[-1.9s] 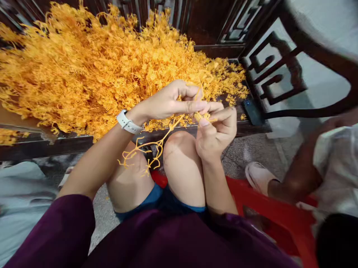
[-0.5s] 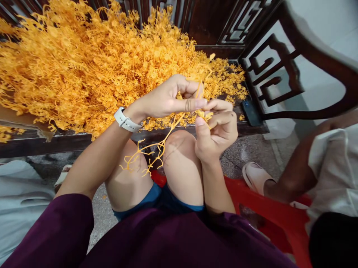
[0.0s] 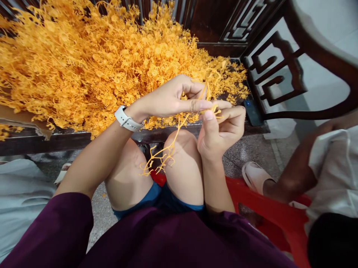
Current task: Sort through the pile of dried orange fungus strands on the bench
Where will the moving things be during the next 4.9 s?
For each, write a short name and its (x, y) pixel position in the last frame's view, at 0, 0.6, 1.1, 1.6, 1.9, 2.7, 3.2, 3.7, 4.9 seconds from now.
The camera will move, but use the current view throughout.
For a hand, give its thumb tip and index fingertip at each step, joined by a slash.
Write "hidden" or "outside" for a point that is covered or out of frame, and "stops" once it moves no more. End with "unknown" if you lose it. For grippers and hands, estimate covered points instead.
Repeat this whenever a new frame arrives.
bare branching orange stem: (178, 131) (180, 132) (177, 129) (177, 117) (175, 118) (169, 111) (175, 128) (153, 106) hidden
left hand: (222, 108)/(193, 110) (223, 115)/(195, 116) (222, 107)/(198, 111) (224, 93)/(201, 105) (226, 96)/(198, 109) (200, 92)/(189, 101) (205, 108)/(193, 111) (197, 49)/(182, 74) (194, 61)/(189, 73)
right hand: (209, 111)/(216, 122) (213, 109)/(217, 118) (218, 109)/(221, 118) (213, 105)/(217, 104) (211, 104)/(209, 110) (210, 101)/(205, 97) (201, 94)/(200, 111) (218, 143)/(213, 153) (190, 94)/(189, 98)

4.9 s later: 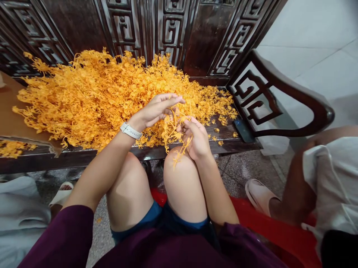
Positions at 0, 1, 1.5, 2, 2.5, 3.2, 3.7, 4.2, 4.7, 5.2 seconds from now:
orange sprig with tufts: (175, 128) (169, 125) (173, 115) (175, 113) (176, 113) (168, 119) (168, 109) (170, 110) (179, 112) (181, 111)
left hand: (184, 97)/(182, 104) (185, 110)/(185, 111) (181, 105)/(182, 105) (187, 106)/(172, 116) (185, 98)/(178, 110) (172, 77)/(174, 99) (176, 87)/(173, 100) (174, 94)/(173, 99) (188, 115)/(181, 110) (188, 110)/(186, 108)
right hand: (183, 118)/(182, 121) (169, 111)/(167, 116) (184, 114)/(179, 108) (178, 110)/(179, 112) (182, 111)/(182, 113) (189, 126)/(186, 124) (230, 110)/(214, 104) (183, 111)/(176, 118) (186, 117)/(192, 113) (189, 116)/(193, 114)

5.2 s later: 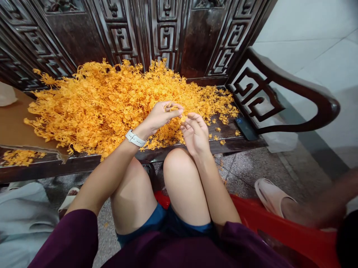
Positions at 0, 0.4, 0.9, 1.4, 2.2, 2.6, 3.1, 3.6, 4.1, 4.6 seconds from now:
orange sprig with tufts: (178, 112) (181, 105) (177, 107) (180, 111) (165, 105) (164, 104) (181, 114) (180, 112) (175, 107) (172, 100)
left hand: (185, 111)/(184, 109) (192, 112)/(183, 105) (190, 113)/(186, 108) (188, 114)/(181, 109) (167, 88)/(169, 91) (164, 87)/(174, 91) (189, 114)/(194, 109) (187, 110)/(186, 106) (182, 110)/(178, 98) (179, 103)/(169, 95)
right hand: (186, 118)/(191, 115) (185, 116)/(187, 116) (182, 118)/(184, 117) (185, 117)/(185, 120) (165, 151)/(162, 147) (204, 115)/(189, 114) (184, 118)/(188, 118) (188, 118)/(188, 122) (180, 117)/(184, 121) (177, 113)/(181, 120)

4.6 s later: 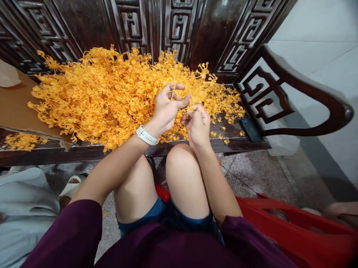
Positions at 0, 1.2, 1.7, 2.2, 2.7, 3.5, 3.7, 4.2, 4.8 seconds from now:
orange sprig with tufts: (183, 94) (159, 82) (169, 90) (175, 96) (175, 101) (170, 107) (173, 107) (162, 96) (175, 103)
left hand: (190, 97)/(181, 88) (172, 78)/(164, 70) (174, 84)/(168, 86) (181, 100)/(178, 98) (174, 75)/(179, 92) (182, 82)/(166, 100) (180, 81)/(168, 103) (158, 58)/(166, 79) (177, 83)/(179, 87)
right hand: (188, 107)/(191, 115) (190, 129)/(188, 129) (195, 103)/(194, 102) (187, 91)/(189, 96) (188, 94)/(189, 96) (185, 104)/(189, 97) (187, 103)/(192, 101) (181, 158)/(174, 155) (188, 103)/(188, 99)

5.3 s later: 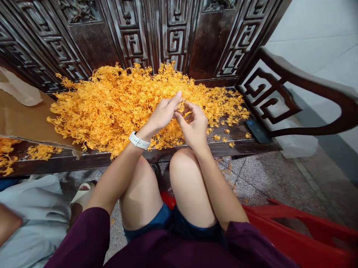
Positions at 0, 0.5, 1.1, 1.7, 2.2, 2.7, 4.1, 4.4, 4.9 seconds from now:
orange sprig with tufts: (181, 107) (190, 98) (185, 106) (182, 102) (186, 99) (175, 101) (180, 111) (181, 111) (168, 99)
left hand: (186, 92)/(185, 107) (194, 102)/(192, 110) (190, 98)/(186, 105) (186, 93)/(184, 101) (189, 92)/(186, 100) (176, 85)/(174, 96) (189, 100)/(179, 112) (191, 94)/(186, 108) (168, 80)/(172, 90)
right hand: (176, 113)/(180, 103) (200, 101)/(192, 104) (195, 102)/(186, 114) (192, 104)/(186, 110) (194, 108)/(189, 106) (196, 110)/(192, 115) (187, 107)/(188, 111) (189, 108)/(187, 113) (192, 122)/(189, 128)

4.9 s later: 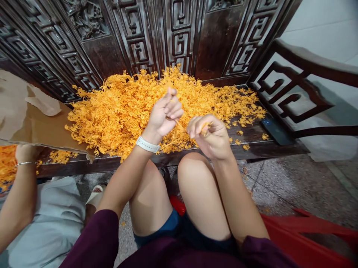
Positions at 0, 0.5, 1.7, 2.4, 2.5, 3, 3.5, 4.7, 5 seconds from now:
orange sprig with tufts: (173, 104) (169, 105) (186, 119) (174, 113) (175, 113) (180, 121) (184, 127) (177, 140) (177, 140)
left hand: (172, 85)/(177, 94) (180, 93)/(174, 100) (197, 121)/(192, 124) (184, 101)/(182, 105) (186, 106)/(185, 108) (191, 116)/(191, 117) (193, 128)/(198, 118) (201, 132)/(200, 134) (199, 132)/(195, 135)
right hand: (199, 127)/(196, 133) (205, 118)/(186, 121) (199, 120)/(200, 121) (202, 115)/(196, 116) (211, 110)/(207, 110) (206, 116)/(204, 117) (210, 112)/(211, 111) (203, 115)/(203, 125) (201, 119)/(202, 128)

